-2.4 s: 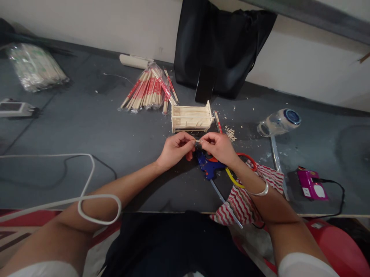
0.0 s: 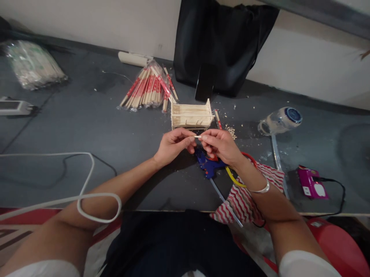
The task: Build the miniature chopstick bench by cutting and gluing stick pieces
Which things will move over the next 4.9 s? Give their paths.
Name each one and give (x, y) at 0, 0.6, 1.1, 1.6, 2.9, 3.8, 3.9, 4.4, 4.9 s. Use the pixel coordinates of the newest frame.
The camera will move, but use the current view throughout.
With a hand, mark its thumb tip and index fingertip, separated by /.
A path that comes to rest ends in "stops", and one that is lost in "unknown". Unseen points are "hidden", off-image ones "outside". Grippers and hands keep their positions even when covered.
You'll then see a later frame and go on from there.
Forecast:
blue hot glue gun: (208, 165) (208, 165) (208, 165) (208, 165) (215, 143) (211, 142) (211, 142) stops
short cut chopstick piece: (198, 137) (198, 142) (187, 146) hidden (193, 121) stops
left hand: (198, 139)/(195, 139) (200, 143)/(196, 143) (193, 141)/(181, 146) (193, 137)/(192, 137) (194, 122)/(195, 122) stops
right hand: (200, 137)/(200, 140) (200, 139)/(205, 142) (199, 139)/(207, 144) (200, 139)/(208, 146) (220, 155)/(211, 142) (207, 148)/(206, 141) stops

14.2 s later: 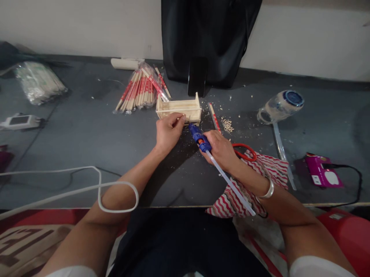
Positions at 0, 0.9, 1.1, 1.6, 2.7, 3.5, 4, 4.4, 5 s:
blue hot glue gun: (200, 139) (200, 140) (200, 140) (201, 140) (202, 139) (196, 159) stops
right hand: (199, 144)/(198, 140) (199, 145)/(199, 142) (199, 144)/(199, 141) (199, 144)/(199, 140) (200, 145)/(200, 140) (202, 161)/(194, 153) (200, 133)/(196, 132) (197, 122)/(193, 119) (199, 125)/(194, 124)

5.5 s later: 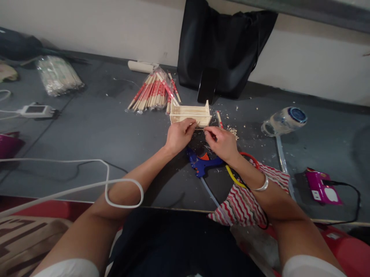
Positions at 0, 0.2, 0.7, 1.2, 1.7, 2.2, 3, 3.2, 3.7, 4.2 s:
left hand: (194, 124)/(196, 124) (194, 124)/(196, 124) (195, 123)/(196, 124) (194, 124)/(197, 124) (194, 125)/(196, 125) (193, 126)/(196, 125) (189, 126)/(193, 126) (187, 126)/(191, 126) (204, 147)/(208, 148) (207, 148)/(204, 151)
right hand: (206, 132)/(201, 131) (206, 132)/(201, 131) (205, 132)/(200, 130) (204, 133)/(199, 129) (202, 136)/(198, 126) (201, 137)/(195, 127) (200, 138)/(195, 133) (200, 137)/(195, 134) (200, 139)/(196, 137) (203, 135)/(198, 136)

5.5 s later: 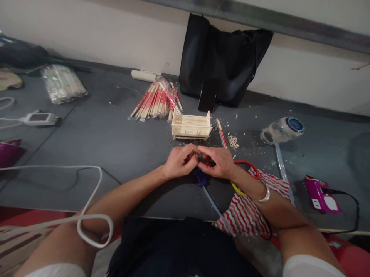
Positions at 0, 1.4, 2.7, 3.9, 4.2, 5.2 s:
blue hot glue gun: (201, 176) (202, 171) (218, 150) (215, 153) stops
left hand: (196, 154)/(198, 157) (191, 140)/(188, 146) (170, 128)/(172, 122) (178, 135)/(180, 134) stops
right hand: (198, 162)/(193, 148) (209, 175)/(195, 158) (212, 156)/(214, 152) (209, 159)/(211, 152) stops

